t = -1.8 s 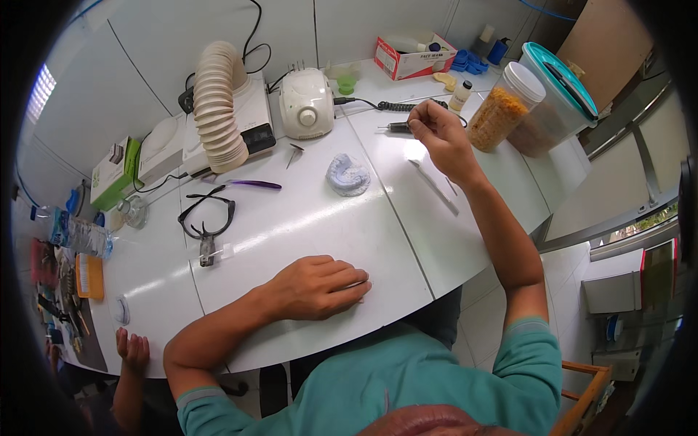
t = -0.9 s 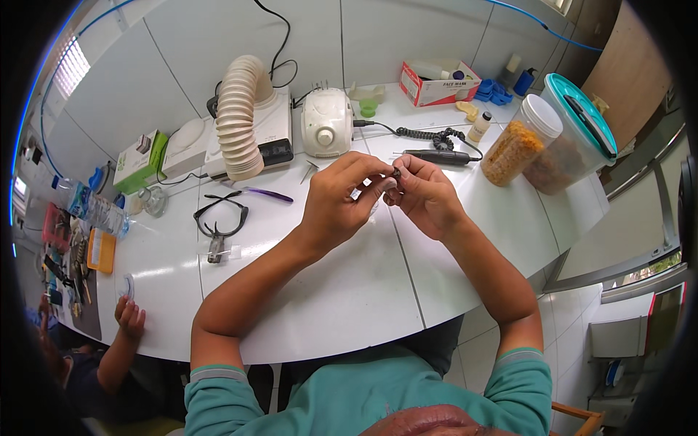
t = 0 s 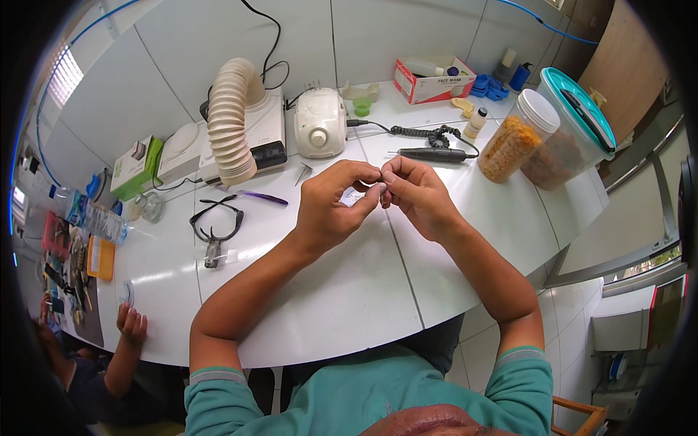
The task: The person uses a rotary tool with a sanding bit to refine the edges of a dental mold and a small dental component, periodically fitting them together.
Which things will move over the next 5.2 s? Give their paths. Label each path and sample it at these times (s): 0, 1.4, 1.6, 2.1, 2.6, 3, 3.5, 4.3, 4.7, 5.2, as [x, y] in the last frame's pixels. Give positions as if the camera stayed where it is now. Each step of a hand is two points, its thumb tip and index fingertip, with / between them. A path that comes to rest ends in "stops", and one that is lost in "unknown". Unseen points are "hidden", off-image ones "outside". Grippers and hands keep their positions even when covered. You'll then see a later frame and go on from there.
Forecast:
black rotary handpiece: [433, 155] [374, 210] [380, 210] [378, 213] [378, 215] [380, 216] [377, 221] stops
small dark sanding wheel bit: [383, 179] [329, 221] [332, 220] [334, 221] [334, 222] [333, 223] [334, 231] stops
left hand: [377, 190]/[377, 174] [324, 234]/[324, 223] [326, 233]/[327, 222] [328, 234]/[329, 224] [328, 235]/[330, 226] [328, 234]/[330, 223] [329, 240]/[326, 231] [333, 242]/[328, 232] [333, 243]/[329, 234] [330, 239]/[328, 225]
right hand: [386, 174]/[383, 178] [379, 223]/[362, 201] [379, 224]/[363, 202] [377, 225]/[361, 205] [377, 228]/[361, 206] [382, 228]/[363, 206] [380, 234]/[360, 213] [376, 238]/[360, 216] stops

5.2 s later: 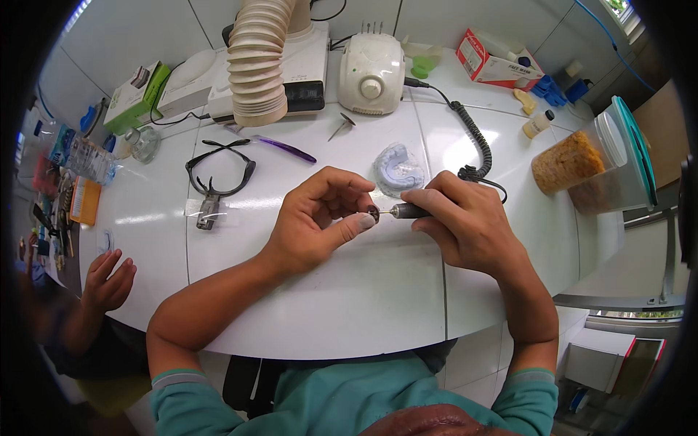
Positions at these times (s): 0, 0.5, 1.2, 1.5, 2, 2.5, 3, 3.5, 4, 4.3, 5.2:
black rotary handpiece: [428, 210] [430, 208] [428, 221] [419, 217] [412, 222] [426, 233] [416, 223] [418, 222] [416, 223] [421, 223] [496, 150]
small dark sanding wheel bit: [373, 213] [371, 208] hidden hidden hidden hidden [358, 217] [364, 218] hidden hidden [125, 234]
left hand: [366, 219]/[367, 202] [357, 215]/[365, 189] [400, 241]/[394, 207] [402, 230]/[389, 211] [389, 232]/[382, 217] [393, 232]/[392, 221] [347, 239]/[357, 196] [344, 218]/[347, 213] [191, 210]/[189, 206] [119, 213]/[118, 212] [337, 142]/[335, 127]
right hand: [416, 226]/[411, 197] [423, 222]/[425, 193] [418, 232]/[426, 209] [413, 219]/[428, 209] [413, 229]/[429, 216] [424, 246]/[433, 236] [430, 244]/[436, 234] [432, 241]/[439, 234] [433, 242]/[440, 234] [435, 241]/[442, 233] [470, 163]/[485, 159]

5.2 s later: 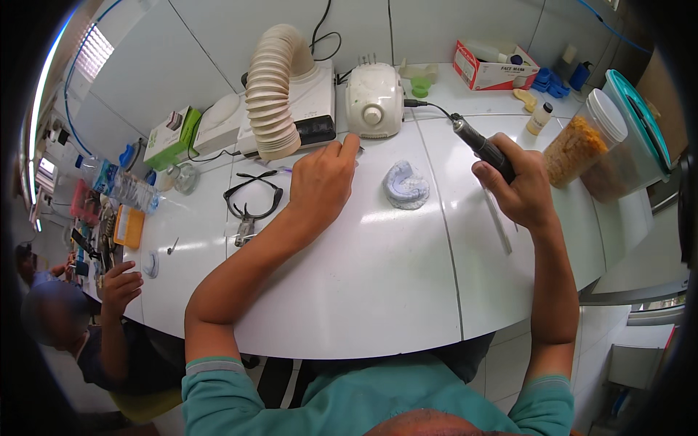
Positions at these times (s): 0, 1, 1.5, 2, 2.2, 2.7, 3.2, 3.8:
black rotary handpiece: [486, 150] [476, 152] [471, 155] [468, 154] stops
reddish cutting disc on a mandrel: [359, 150] [374, 164] [361, 157] [323, 165] stops
left hand: [353, 165]/[348, 153] [372, 178]/[372, 156] [361, 173]/[360, 141] [409, 219]/[410, 158] [410, 229]/[410, 157] [408, 234]/[407, 164] [404, 230]/[399, 157] [407, 229]/[404, 164]
right hand: [465, 167]/[483, 162] [479, 166]/[473, 139] [483, 163]/[468, 141] [480, 161]/[467, 141] [478, 160]/[467, 138] [423, 218]/[414, 189] [437, 194]/[433, 170] [422, 214]/[419, 184]

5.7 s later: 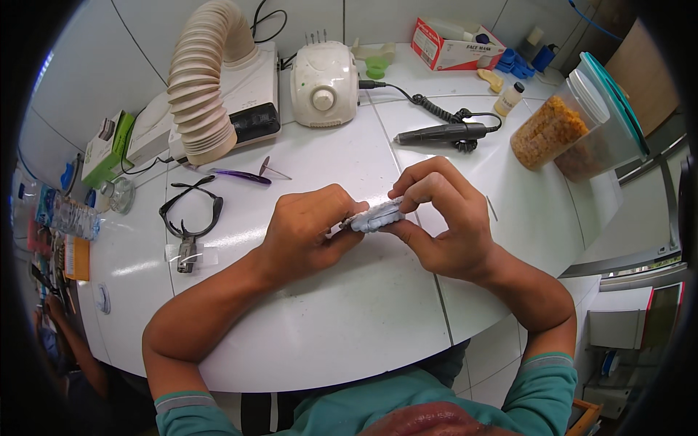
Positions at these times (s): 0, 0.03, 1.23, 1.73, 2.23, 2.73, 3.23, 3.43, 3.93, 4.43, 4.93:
pale blue dental mold: [376, 217] [376, 217] [376, 226] [376, 221] [383, 202] [379, 210] [376, 198] [376, 198] [370, 193] stops
left hand: [356, 228]/[358, 214] [357, 229]/[360, 214] [357, 238]/[365, 220] [359, 239]/[365, 220] [367, 225]/[365, 200] [369, 246]/[369, 171] [375, 245]/[361, 174] [376, 247]/[362, 178] [368, 225]/[352, 155] [365, 216]/[351, 154] [368, 224]/[351, 157]
right hand: [391, 223]/[409, 205] [393, 222]/[410, 205] [395, 225]/[404, 215] [393, 220]/[403, 204] [393, 208]/[403, 167] [394, 199]/[397, 167] [405, 197]/[390, 170] [406, 196]/[391, 167] [403, 196]/[391, 172] stops

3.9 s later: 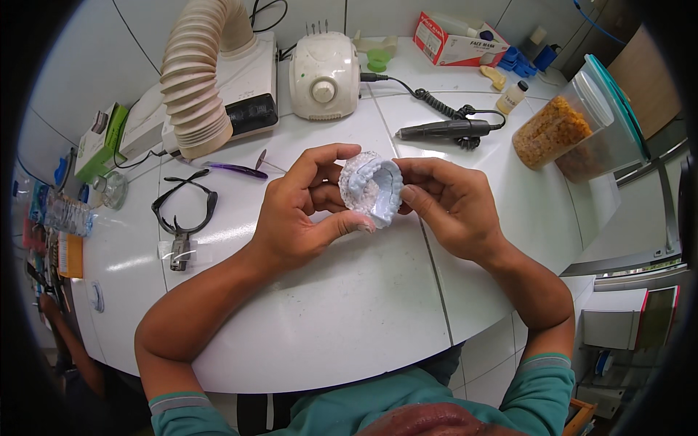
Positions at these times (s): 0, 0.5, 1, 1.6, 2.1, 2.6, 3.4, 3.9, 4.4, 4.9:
pale blue dental mold: [371, 190] [371, 185] [371, 188] [371, 188] [370, 181] [374, 192] [373, 199] [371, 199] [372, 205] [372, 208]
left hand: [369, 222]/[353, 149] [366, 213]/[352, 149] [369, 222]/[352, 152] [372, 234]/[353, 154] [367, 213]/[355, 146] [362, 208]/[361, 155] [369, 239]/[356, 201] [378, 248]/[356, 201] [380, 255]/[370, 169] [379, 259]/[379, 164]
right hand: [405, 193]/[393, 168] [408, 189]/[399, 164] [408, 190]/[397, 168] [407, 190]/[397, 168] [408, 192]/[401, 162] [408, 205]/[399, 167] [395, 217]/[383, 163] [397, 216]/[381, 169] [397, 218]/[378, 176] [395, 219]/[378, 179]

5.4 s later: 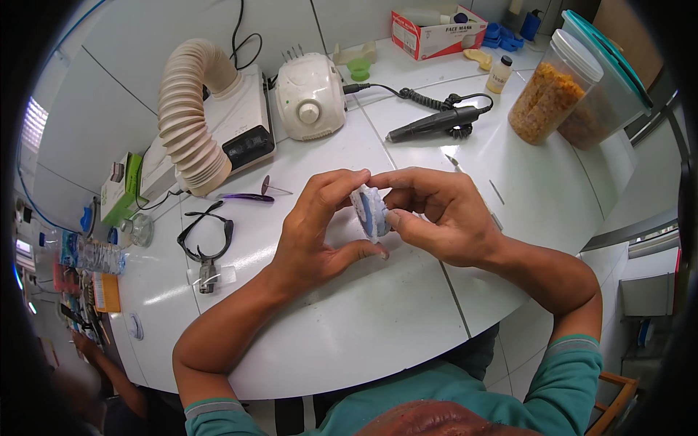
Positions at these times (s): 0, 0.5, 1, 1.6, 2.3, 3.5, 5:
pale blue dental mold: [370, 213] [370, 213] [373, 218] [366, 207] [360, 201] [356, 190] [358, 195]
left hand: [382, 258]/[364, 174] [382, 260]/[366, 174] [384, 258]/[373, 180] [381, 250]/[356, 171] [379, 242]/[354, 173] [330, 199]/[349, 147] [349, 227]/[334, 168]
right hand: [395, 221]/[373, 183] [395, 220]/[373, 187] [399, 224]/[377, 194] [394, 218]/[374, 187] [381, 235]/[377, 211] [389, 224]/[370, 193] [398, 197]/[372, 165]

